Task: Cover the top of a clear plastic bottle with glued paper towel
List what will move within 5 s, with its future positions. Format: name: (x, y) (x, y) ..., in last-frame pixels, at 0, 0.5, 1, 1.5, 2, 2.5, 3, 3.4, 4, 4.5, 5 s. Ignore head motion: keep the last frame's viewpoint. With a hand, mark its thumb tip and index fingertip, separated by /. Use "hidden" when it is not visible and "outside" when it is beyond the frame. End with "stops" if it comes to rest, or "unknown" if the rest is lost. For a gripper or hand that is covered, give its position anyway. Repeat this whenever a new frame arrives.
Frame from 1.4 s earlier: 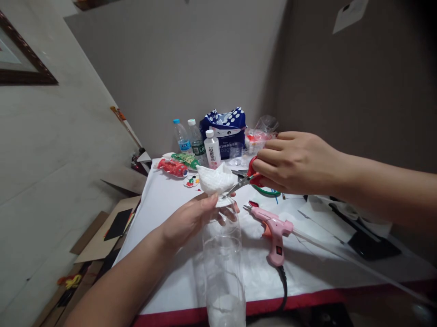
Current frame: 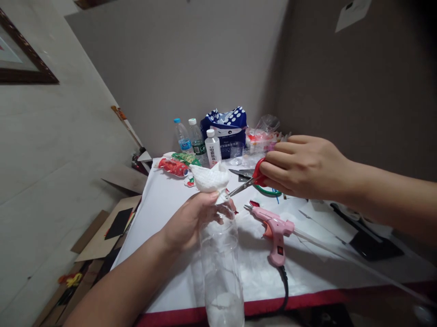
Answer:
clear plastic bottle with paper towel top: (220, 248) (218, 249) (217, 251) (220, 252) (219, 250) (219, 249) (218, 249) (218, 248) (219, 248) (215, 246) (213, 238)
small red-handled scissors: (253, 180) (247, 189) (228, 200) (228, 204) (241, 208) (248, 180) (242, 177) (241, 176) (242, 176) (262, 182) (271, 179)
left hand: (220, 193)/(235, 204) (220, 198)/(230, 202) (218, 201)/(229, 196) (218, 204)/(229, 207) (220, 194)/(231, 198) (218, 192)/(231, 199) (218, 192)/(231, 200) (218, 192)/(232, 202) (217, 190)/(231, 199) (211, 188)/(226, 196) (208, 184)/(221, 188)
right hand: (260, 170)/(275, 174) (240, 190)/(244, 199) (229, 198)/(227, 205) (228, 197)/(228, 205) (238, 197)/(240, 206) (254, 178)/(264, 176) (250, 170)/(261, 172) (248, 168)/(260, 168) (250, 164)/(261, 170) (262, 180)/(267, 185) (215, 188)/(222, 189)

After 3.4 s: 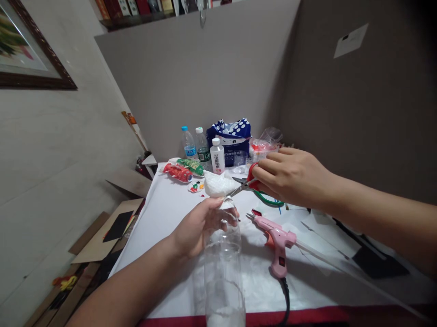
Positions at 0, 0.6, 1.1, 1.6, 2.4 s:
clear plastic bottle with paper towel top: (223, 253) (224, 253) (220, 250) (218, 242) (216, 223)
small red-handled scissors: (246, 184) (247, 184) (265, 191) (275, 188) (275, 188)
left hand: (224, 198)/(237, 209) (224, 197)/(236, 206) (218, 194)/(231, 203) (215, 190)/(226, 195) (211, 192)/(220, 185)
right hand: (253, 177)/(264, 178) (255, 173)/(265, 179) (265, 189)/(270, 195) (222, 195)/(227, 196) (220, 197)/(216, 202)

